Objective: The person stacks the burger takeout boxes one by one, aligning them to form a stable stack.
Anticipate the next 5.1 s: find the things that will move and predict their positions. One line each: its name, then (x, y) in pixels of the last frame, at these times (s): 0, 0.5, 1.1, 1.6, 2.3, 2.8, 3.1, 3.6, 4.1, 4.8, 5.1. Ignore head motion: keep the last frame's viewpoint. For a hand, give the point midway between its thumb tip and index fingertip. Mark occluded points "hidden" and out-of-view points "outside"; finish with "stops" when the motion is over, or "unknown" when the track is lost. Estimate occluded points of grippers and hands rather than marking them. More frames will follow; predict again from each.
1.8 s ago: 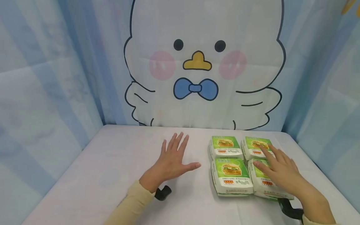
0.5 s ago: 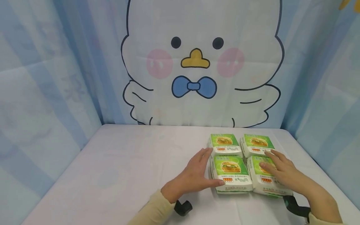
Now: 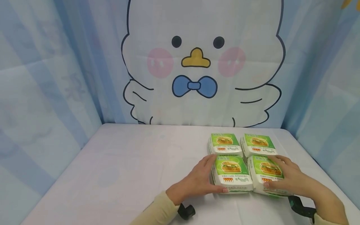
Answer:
green and white burger box: (232, 174) (231, 176) (223, 172) (217, 163) (205, 155) (196, 156) (194, 159) (194, 165) (194, 168) stops
green and white burger box: (268, 176) (267, 177) (265, 176) (263, 176) (262, 176) (260, 175) (263, 173) (261, 169) (251, 161) (245, 156) (237, 154)
left hand: (223, 169) (224, 170) (216, 163) (209, 156) (198, 150) (189, 150) (187, 152) (188, 157) (187, 160) stops
right hand: (266, 166) (264, 169) (263, 169) (261, 171) (259, 170) (257, 169) (259, 168) (258, 164) (248, 158) (242, 153) (235, 151)

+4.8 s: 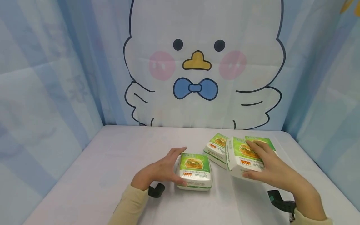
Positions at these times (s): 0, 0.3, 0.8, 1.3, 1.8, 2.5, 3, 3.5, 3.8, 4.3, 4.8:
green and white burger box: (195, 171) (195, 172) (194, 172) (193, 172) (193, 174) (194, 179) stops
green and white burger box: (245, 158) (237, 156) (221, 157) (214, 158) (205, 159) (197, 160) stops
left hand: (189, 163) (189, 163) (188, 163) (186, 162) (187, 161) (187, 162) (181, 158) (185, 154) (188, 152) stops
right hand: (242, 155) (235, 153) (220, 154) (212, 155) (205, 156) (200, 161) (200, 160) (210, 154) (220, 148) (219, 149) (219, 154)

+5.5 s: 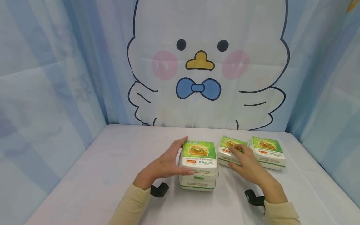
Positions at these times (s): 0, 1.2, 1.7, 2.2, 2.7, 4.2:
green and white burger box: (233, 153) (236, 161) (236, 162) (235, 163) (236, 159) (242, 144)
right hand: (229, 155) (232, 158) (232, 161) (232, 160) (236, 156) (244, 143)

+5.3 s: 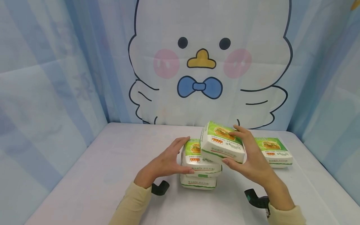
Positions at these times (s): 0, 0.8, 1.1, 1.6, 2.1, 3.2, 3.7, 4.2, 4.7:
green and white burger box: (222, 144) (211, 143) (207, 142) (202, 141) stops
right hand: (226, 146) (220, 143) (219, 141) (216, 143) (216, 144) (250, 135) (259, 140) (264, 147) (258, 153)

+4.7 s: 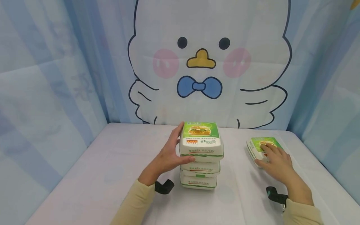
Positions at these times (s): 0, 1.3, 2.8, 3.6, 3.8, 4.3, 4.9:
green and white burger box: (267, 152) (253, 155) (251, 157) (249, 152) (249, 149) (250, 138) (252, 122)
right hand: (258, 152) (249, 154) (248, 157) (246, 152) (247, 150) (248, 140) (251, 124)

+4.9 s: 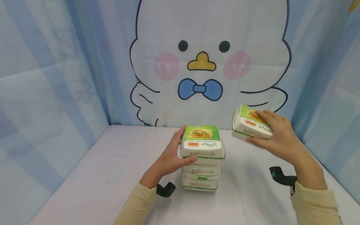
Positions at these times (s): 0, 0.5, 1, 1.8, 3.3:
green and white burger box: (253, 126) (242, 117) (228, 114) (212, 117) (208, 122)
right hand: (251, 126) (241, 117) (226, 116) (213, 119) (213, 114)

